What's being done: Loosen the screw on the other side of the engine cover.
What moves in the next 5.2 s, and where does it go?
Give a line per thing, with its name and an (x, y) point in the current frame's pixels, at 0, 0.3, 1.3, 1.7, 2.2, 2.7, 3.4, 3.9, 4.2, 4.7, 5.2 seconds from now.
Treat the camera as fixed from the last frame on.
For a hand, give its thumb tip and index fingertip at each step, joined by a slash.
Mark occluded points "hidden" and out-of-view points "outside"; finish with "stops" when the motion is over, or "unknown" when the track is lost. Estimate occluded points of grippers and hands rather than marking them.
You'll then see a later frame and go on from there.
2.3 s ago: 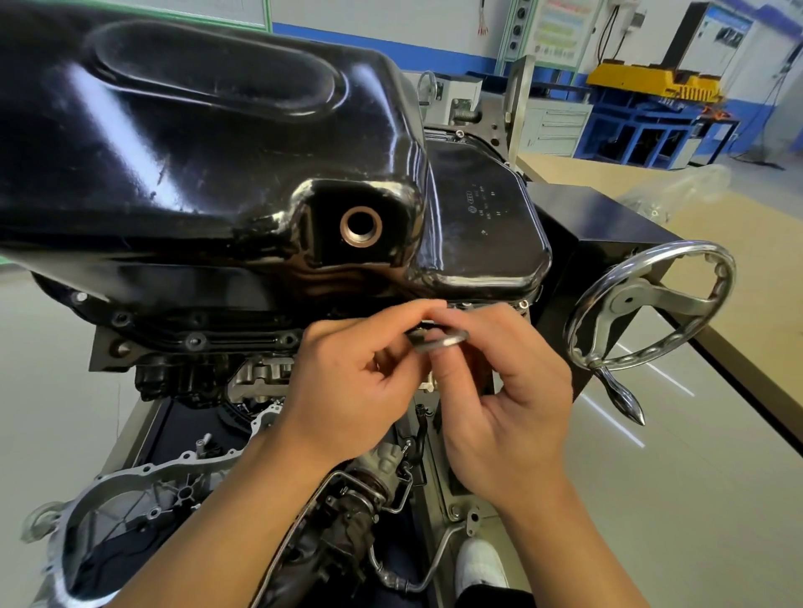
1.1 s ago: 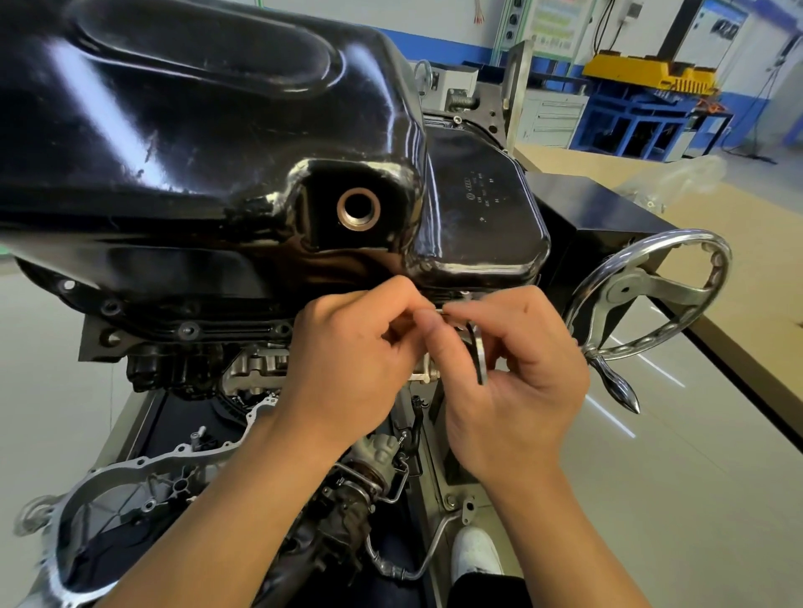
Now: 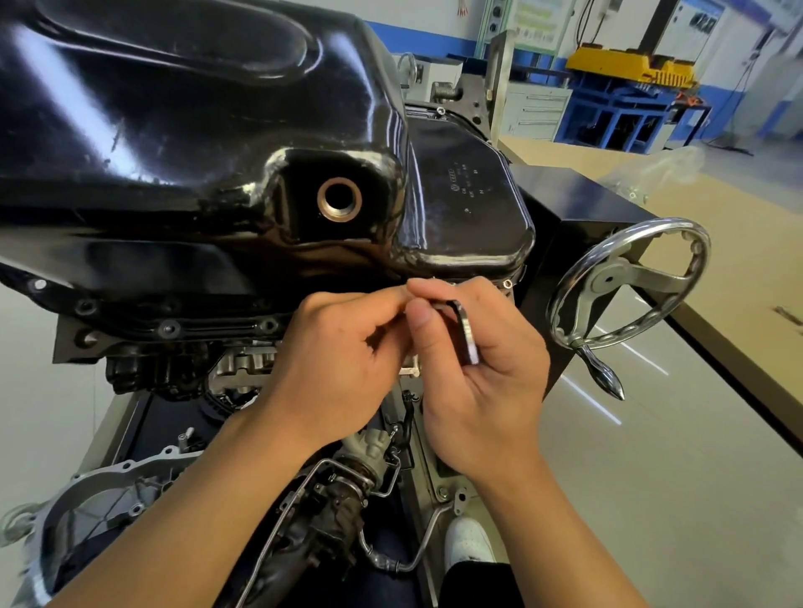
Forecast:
black L-shaped hex key: (459, 313) (464, 295) (455, 344) (470, 299) (460, 296) (481, 287) (496, 298) (491, 295) (504, 292) stops
left hand: (413, 302)/(438, 317) (420, 301)/(429, 295) (406, 310)/(421, 307) (412, 306)/(442, 284) (423, 293)/(419, 300) (425, 294)/(425, 297) (421, 308)/(403, 305) (415, 305)/(407, 302) stops
right hand: (420, 302)/(412, 283) (424, 295)/(435, 300) (394, 312)/(406, 301) (432, 297)/(422, 264) (429, 295)/(424, 288) (439, 286)/(448, 274) (475, 285)/(450, 273) (458, 283)/(479, 281) (471, 281)/(469, 281) (467, 279)/(447, 275) (476, 277)/(481, 297)

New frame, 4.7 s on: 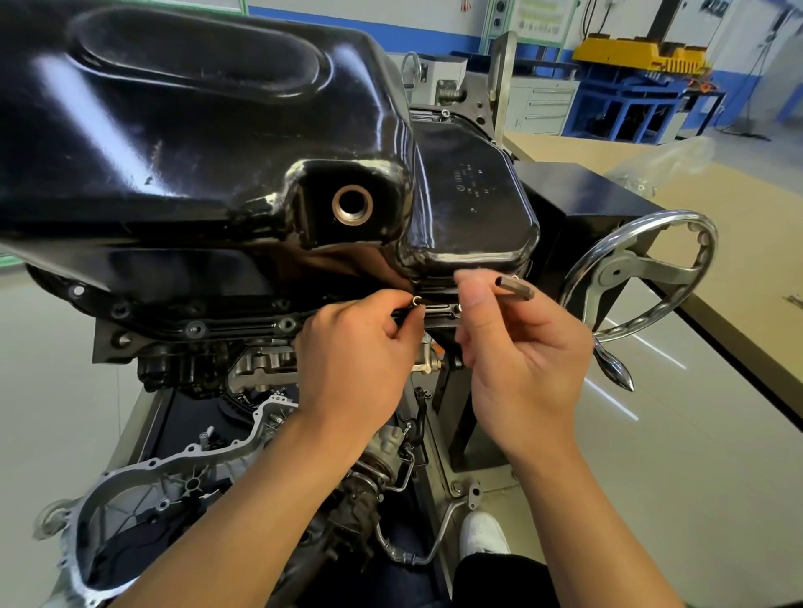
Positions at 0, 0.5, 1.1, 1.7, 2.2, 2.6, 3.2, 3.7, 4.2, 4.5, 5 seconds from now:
black L-shaped hex key: (504, 286) (504, 285) (514, 291) (514, 288) (532, 286) outside outside outside (596, 316) (544, 286) (533, 289)
small silver socket screw: (418, 301) (418, 300) (419, 302) (419, 303) (428, 298) (545, 353) (710, 333) outside stops
left hand: (425, 304)/(418, 295) (423, 303)/(419, 299) (422, 303)/(418, 297) (425, 307)/(419, 297) (422, 301)/(421, 304) (552, 361)/(561, 362) outside (757, 346)/(773, 333) (484, 360)/(503, 319) (470, 330)/(461, 282) (475, 315)/(478, 298)
right hand: (473, 276)/(454, 272) (482, 274)/(487, 292) (483, 277)/(488, 284) (487, 270)/(467, 268) (519, 275)/(496, 273) outside/(783, 297) outside outside (561, 303)/(542, 323) (521, 271)/(504, 281) (515, 274)/(495, 304)

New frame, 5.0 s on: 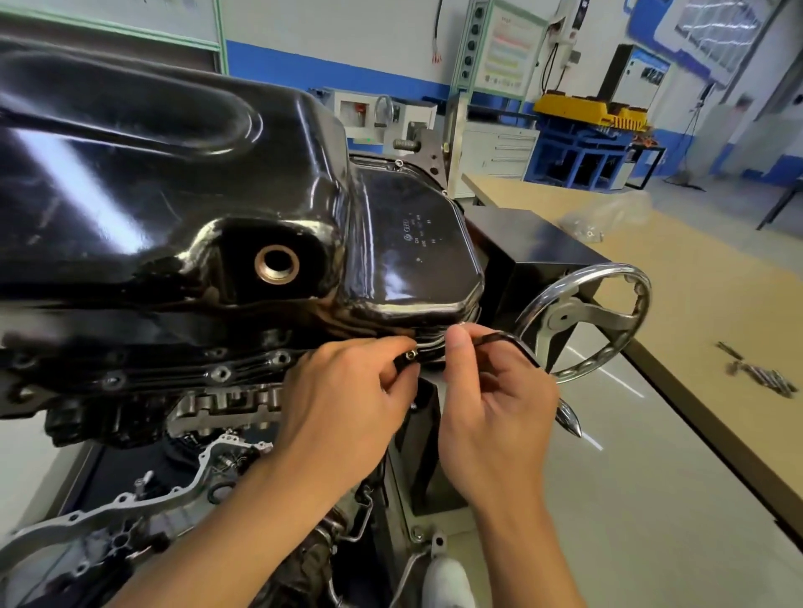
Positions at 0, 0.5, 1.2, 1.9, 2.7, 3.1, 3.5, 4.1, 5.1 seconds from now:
black L-shaped hex key: (474, 342) (489, 341) (457, 329) (456, 348) (465, 365) (459, 363) (463, 340) (461, 352) (472, 347)
left hand: (421, 364)/(425, 346) (423, 353)/(421, 353) (427, 354)/(446, 341) (423, 361)/(441, 323) (438, 364)/(445, 315) (435, 352)/(451, 325) (437, 349)/(441, 331) (442, 352)/(456, 324) (439, 352)/(455, 331)
right hand: (457, 325)/(437, 356) (470, 325)/(449, 350) (443, 328)/(420, 301) (425, 352)/(416, 338) (431, 363)/(432, 355) (442, 359)/(426, 327) (431, 358)/(447, 355) (445, 354)/(443, 340) (433, 355)/(438, 327)

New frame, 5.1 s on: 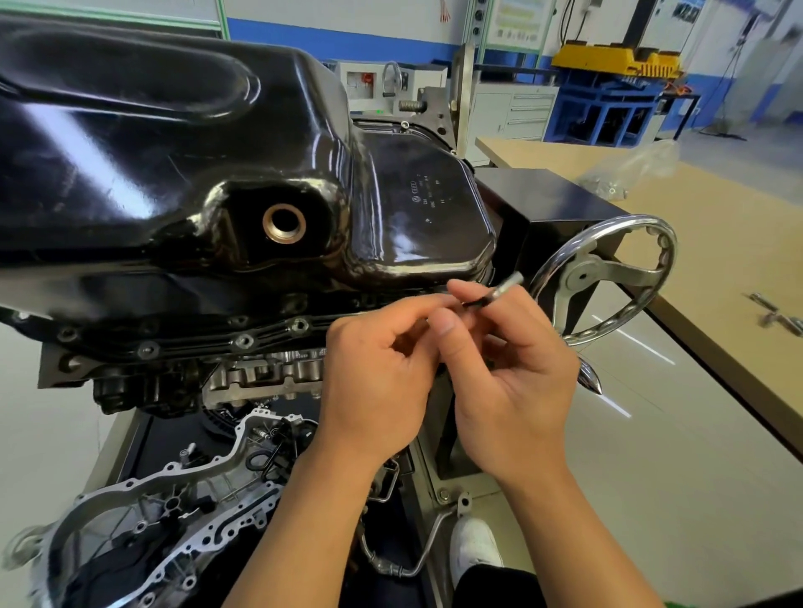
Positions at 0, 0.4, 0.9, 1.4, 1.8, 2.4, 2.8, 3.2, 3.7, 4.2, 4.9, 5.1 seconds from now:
black L-shaped hex key: (482, 301) (486, 299) (458, 307) (472, 294) (477, 291) (481, 308) (465, 311) (476, 298) (475, 306) (476, 311) (487, 302) (487, 302)
left hand: (451, 310)/(466, 289) (450, 314)/(448, 278) (447, 309)/(449, 308) (454, 307)/(463, 279) (451, 309)/(453, 284) (455, 312)/(465, 291) (452, 310)/(454, 303) (449, 308)/(472, 279) (457, 312)/(460, 294) (450, 310)/(457, 297) (454, 309)/(463, 285) (455, 307)/(462, 295)
right hand: (444, 311)/(447, 283) (455, 307)/(449, 290) (446, 311)/(455, 296) (443, 309)/(447, 288) (450, 304)/(448, 296) (447, 310)/(451, 298) (441, 312)/(453, 289) (450, 308)/(443, 284) (443, 308)/(442, 309) (441, 310)/(458, 287) (454, 307)/(458, 281) (452, 305)/(465, 297)

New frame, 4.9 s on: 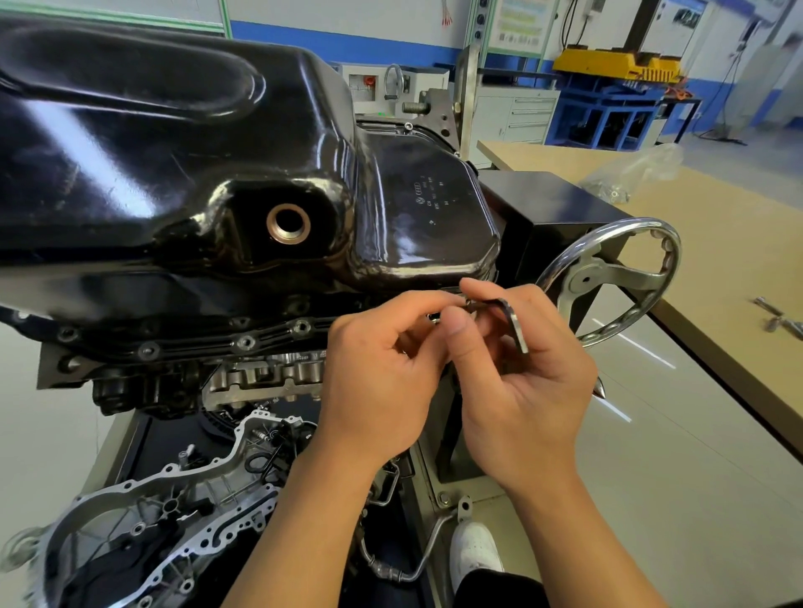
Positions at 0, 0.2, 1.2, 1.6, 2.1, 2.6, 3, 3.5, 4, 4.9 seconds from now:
left hand: (458, 311)/(467, 287) (459, 310)/(467, 297) (463, 312)/(464, 291) (460, 313)/(471, 294) (447, 320)/(444, 300) (431, 317)/(435, 303) (430, 316)/(437, 306) (440, 320)/(437, 308) (440, 318)/(438, 306) (442, 321)/(446, 304)
right hand: (458, 309)/(463, 284) (457, 307)/(470, 299) (462, 306)/(470, 301) (462, 307)/(474, 289) (481, 300)/(476, 287) (491, 300)/(472, 282) (475, 302)/(470, 293) (470, 299)/(480, 296) (482, 295)/(465, 283) (489, 298)/(481, 279)

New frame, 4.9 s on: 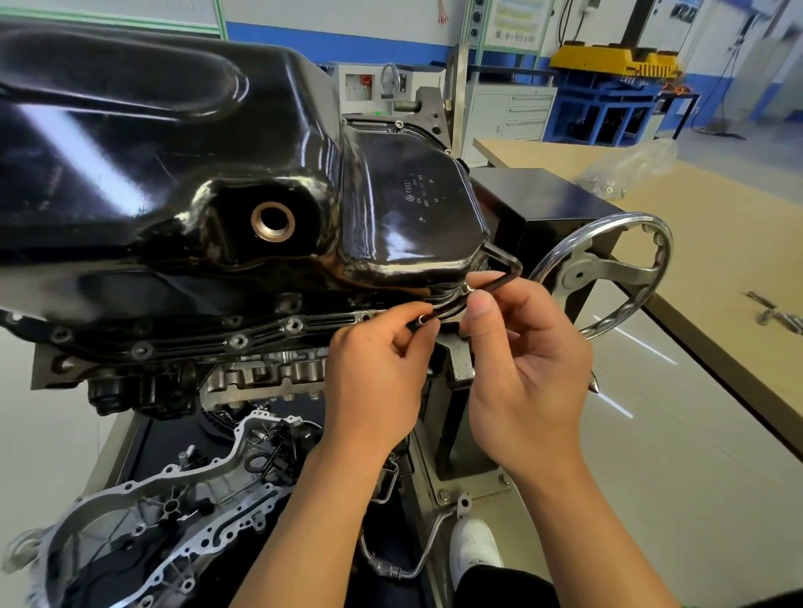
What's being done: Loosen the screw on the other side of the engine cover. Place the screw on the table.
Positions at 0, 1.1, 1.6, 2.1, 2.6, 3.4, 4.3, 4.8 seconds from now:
black L-shaped hex key: (484, 288) hidden outside (588, 265) (529, 224) (526, 241) (544, 239) (536, 236)
small silver socket screw: (420, 321) hidden hidden (722, 254) stops
left hand: (434, 318)/(437, 300) (798, 320)/(782, 336) (666, 329)/(682, 301) (521, 291)/(514, 242) (521, 267)/(532, 208) (503, 261)/(543, 237) (513, 258)/(527, 258) (513, 258)/(525, 269)

